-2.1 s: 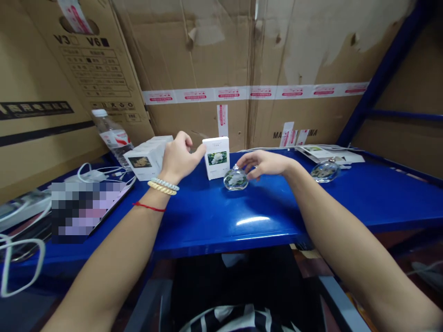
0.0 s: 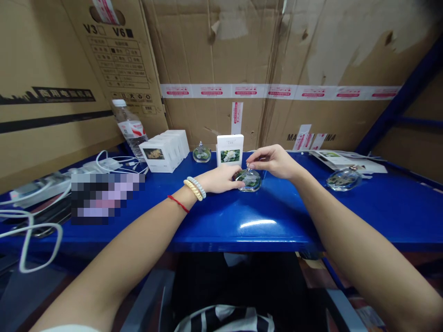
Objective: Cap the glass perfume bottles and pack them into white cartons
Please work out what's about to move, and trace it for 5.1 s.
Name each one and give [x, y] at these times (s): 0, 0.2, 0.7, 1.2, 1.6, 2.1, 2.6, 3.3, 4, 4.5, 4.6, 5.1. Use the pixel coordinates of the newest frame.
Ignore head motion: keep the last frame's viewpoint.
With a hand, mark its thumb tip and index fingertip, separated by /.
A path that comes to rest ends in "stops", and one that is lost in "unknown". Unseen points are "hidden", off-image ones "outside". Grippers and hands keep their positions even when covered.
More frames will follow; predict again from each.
round glass perfume bottle: [249, 180] [249, 180] [249, 181] [248, 180] [248, 180] [249, 180] [247, 180] [248, 183] [275, 154] [293, 152] [291, 151] [265, 168]
white carton with white flower picture: [230, 153] [230, 153] [230, 153] [230, 153] [230, 153] [230, 153] [230, 153] [230, 153] [227, 151] [227, 157] [226, 157] [231, 163]
left hand: [245, 185]/[239, 181] [245, 185]/[240, 180] [245, 185]/[240, 180] [245, 185]/[239, 181] [244, 185]/[239, 181] [245, 185]/[238, 181] [243, 183]/[241, 179] [239, 181]/[248, 174] [235, 156]/[230, 143] [226, 157]/[223, 149] [227, 163]/[224, 154] [227, 161]/[217, 164]
right hand: [248, 169]/[247, 164] [248, 169]/[247, 166] [250, 169]/[249, 166] [252, 170]/[245, 165] [248, 168]/[248, 166] [251, 163]/[245, 159] [252, 165]/[243, 159] [251, 156]/[229, 169] [285, 132]/[263, 142] [312, 132]/[295, 142] [310, 131]/[290, 141] [269, 168]/[254, 158]

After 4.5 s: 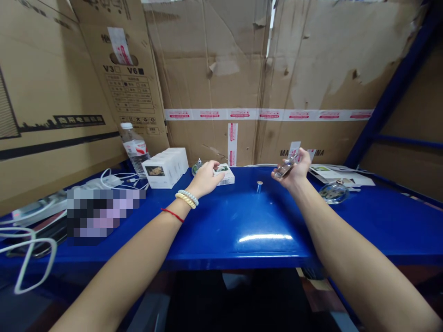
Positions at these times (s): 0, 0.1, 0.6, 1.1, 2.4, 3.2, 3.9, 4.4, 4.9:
round glass perfume bottle: [284, 169] [282, 167] [258, 184] [245, 190] [245, 189] [246, 189] [239, 188] [238, 189] [236, 192]
silver perfume cap: [259, 187] [259, 187] hidden hidden [258, 176] [248, 169] [247, 175] [248, 177] [240, 179]
left hand: [223, 174]/[220, 166] [224, 179]/[221, 170] [224, 177]/[215, 180] [230, 183]/[218, 187] [220, 182]/[208, 177] [247, 198]/[241, 186] [238, 190]/[236, 183] [237, 189]/[237, 182] [235, 198]/[233, 192]
right hand: [299, 151]/[285, 159] [297, 150]/[281, 159] [261, 184]/[248, 175] [244, 193]/[235, 183] [260, 176]/[255, 174] [248, 168]/[244, 165] [249, 176]/[242, 170] [248, 179]/[245, 175] [236, 190]/[234, 181]

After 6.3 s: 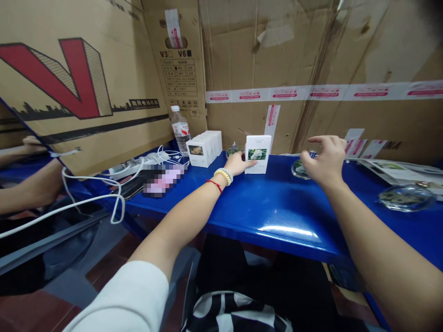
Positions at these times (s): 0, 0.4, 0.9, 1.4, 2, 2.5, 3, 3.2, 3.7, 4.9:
round glass perfume bottle: [301, 169] [301, 169] [301, 169] [301, 169] [301, 169] [301, 169] [301, 169] [303, 166] [303, 140] [281, 159]
silver perfume cap: [312, 154] [312, 154] [312, 154] [312, 154] [312, 154] [312, 154] [311, 155] [310, 155] [331, 128] [292, 144]
white carton with white flower picture: [258, 154] [267, 161] [272, 167] [267, 164] [269, 166] [271, 165] [270, 158] [268, 157] [274, 161] [277, 168]
left hand: [256, 162]/[249, 158] [257, 164]/[259, 155] [256, 162]/[261, 154] [267, 172]/[260, 147] [269, 167]/[256, 150] [286, 175]/[265, 149] [274, 168]/[261, 141] [270, 173]/[266, 143] [278, 172]/[268, 141] [288, 176]/[276, 152]
right hand: [305, 151]/[307, 143] [281, 166]/[282, 157] [279, 170]/[272, 163] [281, 157]/[276, 152] [282, 155]/[281, 162] [275, 160]/[281, 159] [301, 149]/[311, 142] [302, 166]/[306, 160] [304, 140]/[305, 139] [280, 156]/[282, 153]

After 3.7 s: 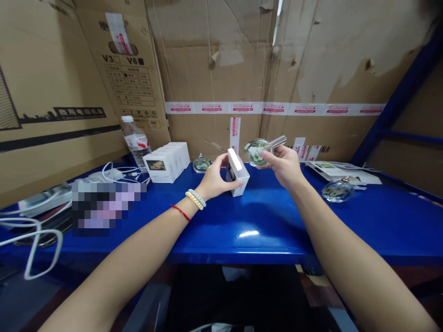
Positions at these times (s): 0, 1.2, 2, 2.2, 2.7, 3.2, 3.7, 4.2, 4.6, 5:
round glass perfume bottle: [258, 153] [243, 171] hidden hidden hidden hidden hidden hidden hidden hidden
silver perfume cap: [278, 142] [250, 156] hidden hidden hidden hidden hidden hidden hidden hidden
white carton with white flower picture: [237, 172] [241, 180] [246, 177] [246, 177] [240, 178] [236, 181] [237, 175] [236, 178] stops
left hand: [242, 183]/[231, 154] [251, 186]/[239, 163] [255, 194]/[242, 171] [254, 194]/[241, 172] [249, 198]/[237, 174] [237, 197]/[240, 183] [232, 166]/[235, 163] [232, 167]/[229, 171] [230, 163]/[219, 161] [231, 171]/[231, 166]
right hand: [259, 152]/[262, 151] [242, 168]/[244, 164] [247, 165]/[253, 167] [248, 165]/[251, 171] [243, 171]/[244, 171] [240, 164]/[250, 162] [242, 167]/[248, 159] [242, 166]/[243, 172] [246, 164]/[255, 167] [245, 169]/[244, 167]

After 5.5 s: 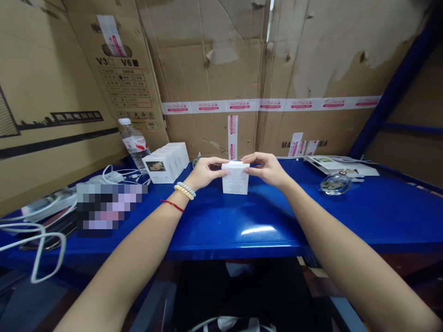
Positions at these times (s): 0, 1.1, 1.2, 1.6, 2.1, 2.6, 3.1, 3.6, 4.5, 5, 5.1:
white carton with white flower picture: [235, 178] [235, 178] [235, 178] [236, 180] [236, 180] [236, 180] [236, 180] [236, 182] [219, 181] stops
left hand: [231, 173]/[229, 163] [232, 172]/[231, 165] [232, 169]/[231, 166] [233, 165]/[234, 164] [232, 177]/[234, 167] [231, 169]/[233, 163] [234, 169]/[234, 165] [239, 178]/[241, 167] [216, 184]/[217, 169] [217, 159]/[219, 152] [223, 162]/[222, 160]
right hand: [243, 170]/[244, 165] [244, 171]/[243, 167] [244, 170]/[243, 167] [243, 166]/[242, 166] [244, 174]/[242, 168] [243, 174]/[239, 165] [244, 170]/[243, 167] [245, 179]/[245, 174] [240, 180]/[236, 166] [226, 197]/[225, 195] [226, 199]/[223, 196]

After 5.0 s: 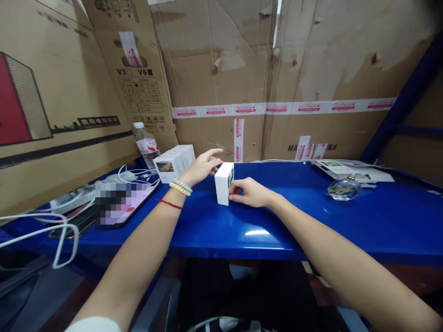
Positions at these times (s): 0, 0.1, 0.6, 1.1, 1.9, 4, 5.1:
white carton with white flower picture: [224, 183] [223, 183] hidden hidden [163, 173] stops
flat white carton with green picture: [338, 167] [338, 167] [338, 167] [338, 167] [338, 167] hidden [250, 174]
right hand: [230, 198]/[229, 197] [229, 200]/[227, 197] [234, 203]/[229, 194] [234, 204]/[230, 195] [241, 196]/[238, 188] unknown

